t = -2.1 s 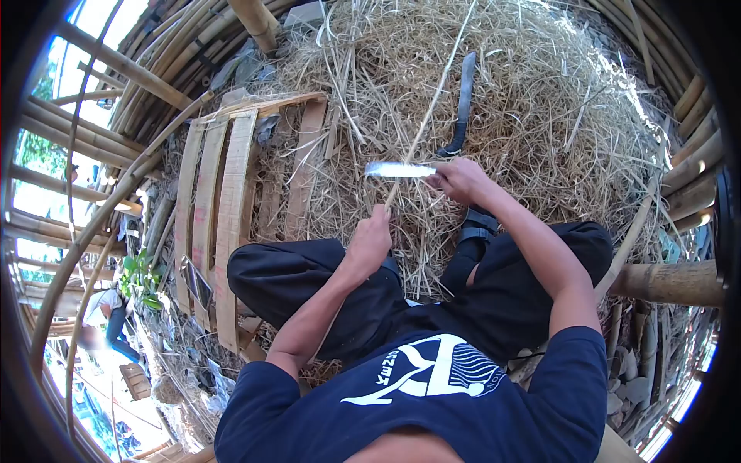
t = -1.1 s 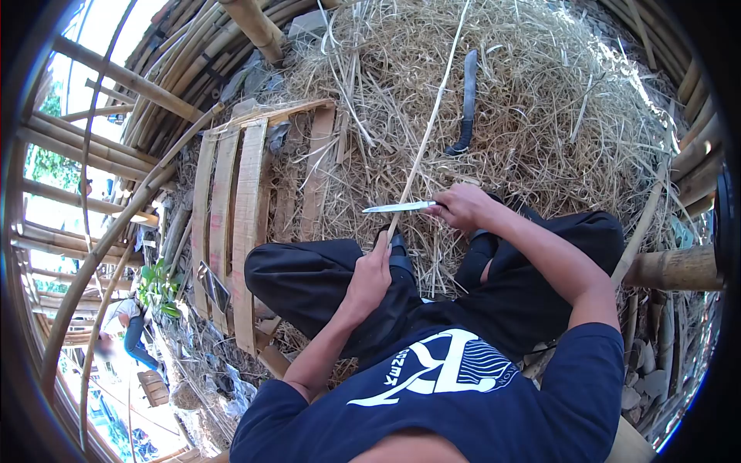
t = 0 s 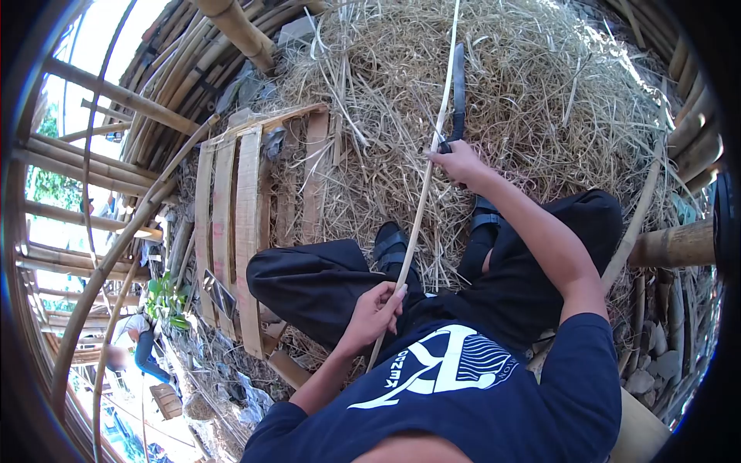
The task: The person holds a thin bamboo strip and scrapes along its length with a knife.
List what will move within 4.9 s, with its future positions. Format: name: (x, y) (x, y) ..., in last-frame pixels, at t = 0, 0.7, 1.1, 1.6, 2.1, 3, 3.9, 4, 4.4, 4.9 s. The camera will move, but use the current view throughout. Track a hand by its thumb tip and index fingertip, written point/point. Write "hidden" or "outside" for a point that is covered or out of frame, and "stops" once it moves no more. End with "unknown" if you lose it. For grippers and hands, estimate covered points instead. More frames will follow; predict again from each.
thin bamboo strip: (425, 189) (395, 169) (402, 172) (394, 180) (381, 180) (371, 184) (376, 183) (379, 183) (371, 191) (381, 178)
small knife with black handle: (441, 139) (401, 182) (404, 187) (497, 81) (388, 192) (385, 180) (396, 176) (464, 99) (400, 152) (388, 186)
left hand: (401, 291)/(405, 292) (387, 224)/(382, 209) (389, 234)/(385, 213) (369, 271)/(365, 248) (374, 244)/(368, 221) (371, 236)/(376, 226) (374, 225)/(376, 212) (369, 252)/(374, 241) (370, 242)/(368, 216) (377, 224)/(380, 201)
right hand: (424, 153)/(439, 165) (417, 188)/(433, 190) (420, 194)/(437, 196) (505, 97)/(508, 103) (407, 199)/(425, 200) (403, 189)/(417, 196) (416, 177)/(428, 179) (478, 116)/(479, 123) (422, 162)/(432, 171) (407, 192)/(423, 192)

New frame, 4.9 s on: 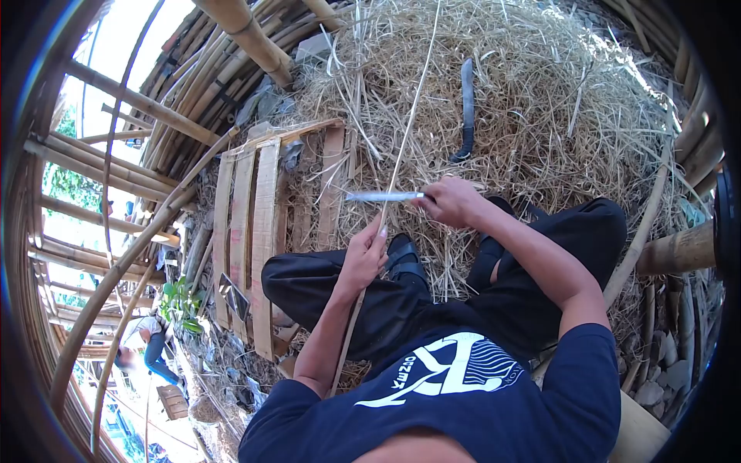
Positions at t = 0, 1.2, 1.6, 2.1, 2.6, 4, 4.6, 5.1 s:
thin bamboo strip: (390, 189) (416, 193) (416, 204) (398, 194) (398, 194) (400, 187) (398, 190) (384, 199)
small knife with black handle: (397, 197) (434, 142) (447, 143) (402, 205) (408, 207) (402, 198) (401, 203) (518, 117)
left hand: (386, 231)/(390, 211) (405, 248)/(395, 222) (395, 271)/(406, 267) (384, 238)/(391, 240) (386, 237)/(387, 238) (377, 256)/(373, 237) (371, 262)/(368, 243) (349, 291)/(345, 271)
right hand: (414, 202)/(431, 203) (414, 164)/(425, 179) (425, 152)/(428, 166) (416, 213)/(430, 216) (422, 209)/(437, 207) (417, 202)/(438, 205) (416, 209)/(436, 213) (521, 123)/(529, 138)

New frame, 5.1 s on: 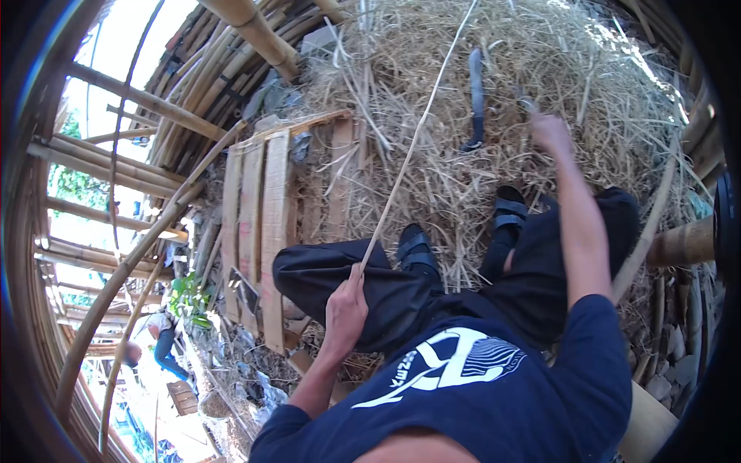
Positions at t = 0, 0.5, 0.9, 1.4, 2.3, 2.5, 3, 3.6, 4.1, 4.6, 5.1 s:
thin bamboo strip: (396, 188) (400, 189) (401, 193) (400, 202) (408, 198) (410, 192) (408, 192) (412, 192) (408, 190) (409, 195) (409, 197)
small knife with black handle: (528, 105) (414, 179) (415, 186) (456, 134) (450, 131) (451, 152) (442, 133) (452, 148) (442, 132) (453, 115) (419, 180)
left hand: (361, 281)/(358, 261) (373, 270)/(368, 256) (377, 268)/(372, 254) (369, 292)/(366, 277) (381, 286)/(382, 275) (380, 277)/(382, 266) (384, 277)/(380, 264) (382, 281)/(380, 268) (382, 281)/(382, 268) (380, 284)/(377, 273) (383, 279)/(392, 274)
right hand: (531, 111)/(539, 126) (433, 179)/(449, 190) (428, 188)/(450, 188) (468, 139)/(486, 142) (462, 138)/(482, 140) (452, 146)/(465, 175) (453, 145)/(465, 156) (452, 154)/(463, 175) (454, 142)/(471, 157) (467, 127)/(480, 135) (441, 187)/(455, 190)

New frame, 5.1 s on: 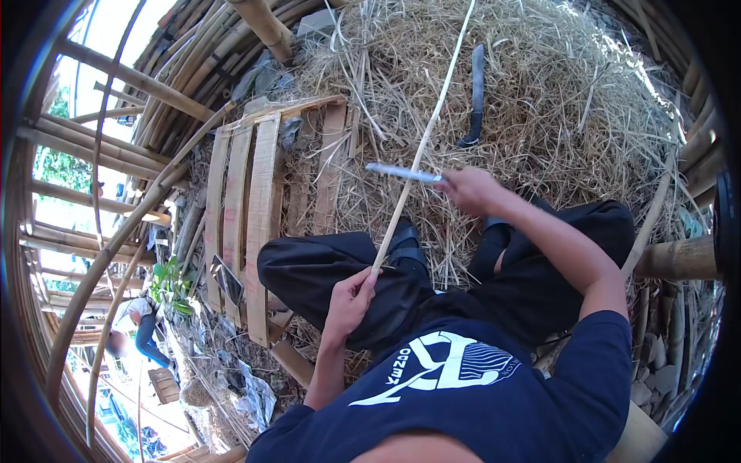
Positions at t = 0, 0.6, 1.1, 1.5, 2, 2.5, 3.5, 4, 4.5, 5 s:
thin bamboo strip: (405, 192) (404, 190) (404, 186) (404, 192) (403, 198) (404, 196) (411, 202) (419, 198) (414, 183) (412, 187)
small knife with black handle: (416, 175) (444, 146) (411, 193) (405, 210) (443, 144) (404, 199) (432, 154) (430, 166) (414, 187) (425, 178)
left hand: (374, 276)/(383, 271) (373, 279)/(377, 270) (375, 274)/(374, 264) (376, 278)/(375, 268) (372, 287)/(371, 277) (374, 291)/(373, 283) (377, 313)/(383, 312) (400, 259)/(402, 248) (407, 222)/(414, 217) (397, 232)/(397, 224)
right hand: (438, 184)/(452, 187) (463, 156)/(478, 162) (434, 200)/(448, 197) (430, 212)/(443, 207) (450, 165)/(464, 170) (426, 205)/(442, 204) (430, 170)/(448, 186) (420, 188)/(433, 197) (430, 199)/(446, 204) (445, 181)/(464, 180)

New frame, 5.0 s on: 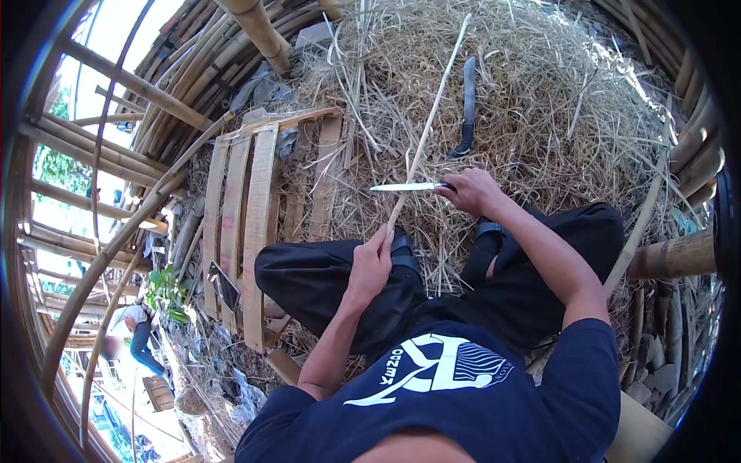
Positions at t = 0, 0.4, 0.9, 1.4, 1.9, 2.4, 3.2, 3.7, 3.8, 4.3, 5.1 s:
thin bamboo strip: (404, 194) (391, 198) (383, 191) (397, 184) (401, 201) (427, 188) (401, 187) (393, 187) (397, 194) (390, 201) (410, 210)
small knife with black handle: (417, 186) (507, 95) (396, 190) (401, 199) (463, 121) (434, 147) (400, 209) (409, 189) (441, 155) (401, 200) (440, 170)
left hand: (390, 238)/(390, 231) (368, 272)/(371, 263) (375, 235)/(382, 228) (385, 224)/(380, 206) (379, 269)/(381, 251) (414, 245)/(419, 241) (397, 216)/(402, 225) (391, 218)/(397, 217) (388, 239)/(392, 230) (380, 249)/(381, 239) (390, 266)/(391, 255)
right hand: (436, 189)/(455, 188) (511, 111)/(517, 122) (416, 198)/(430, 196) (417, 202)/(433, 198) (454, 120)/(456, 144) (422, 156)/(427, 175) (417, 216)/(431, 214) (425, 193)/(437, 191) (455, 161)/(470, 167) (416, 208)/(432, 213) (452, 178)/(468, 176)

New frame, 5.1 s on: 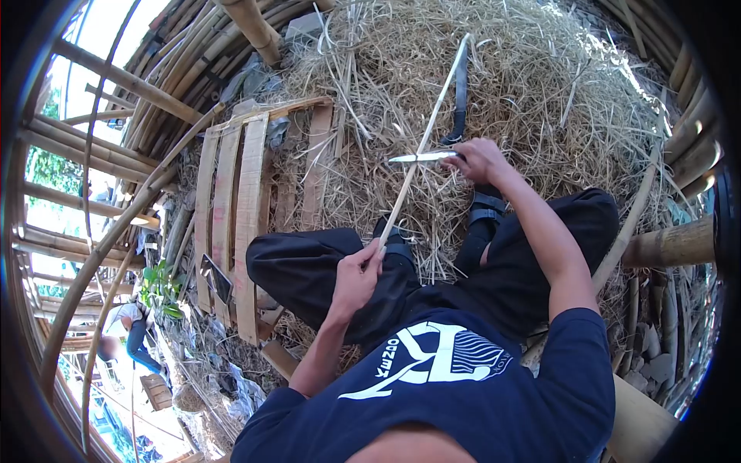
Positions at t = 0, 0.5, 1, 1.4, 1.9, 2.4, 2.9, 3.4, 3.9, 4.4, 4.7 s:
thin bamboo strip: (402, 197) (385, 191) (397, 189) (405, 190) (395, 180) (395, 182) (374, 181) (397, 169) (412, 177) (433, 191) (408, 186)
small knife with black handle: (432, 156) (446, 132) (440, 123) (485, 81) (405, 184) (400, 201) (437, 113) (410, 172) (408, 193) (510, 102) (455, 125)
left hand: (382, 254)/(384, 242) (359, 274)/(360, 259) (367, 281)/(367, 264) (374, 276)/(378, 269) (386, 221)/(383, 214) (384, 222)/(379, 208) (370, 241)/(374, 230) (390, 213)/(395, 207) (397, 217)/(401, 208) (384, 281)/(392, 275) (380, 265)/(389, 259)
right hand: (444, 164)/(460, 163) (452, 141)/(467, 162) (463, 130)/(472, 130) (487, 91)/(491, 115) (422, 193)/(440, 198) (417, 201)/(438, 200) (452, 129)/(458, 141) (416, 186)/(434, 191) (431, 197)/(438, 196) (510, 120)/(518, 129) (441, 121)/(443, 151)

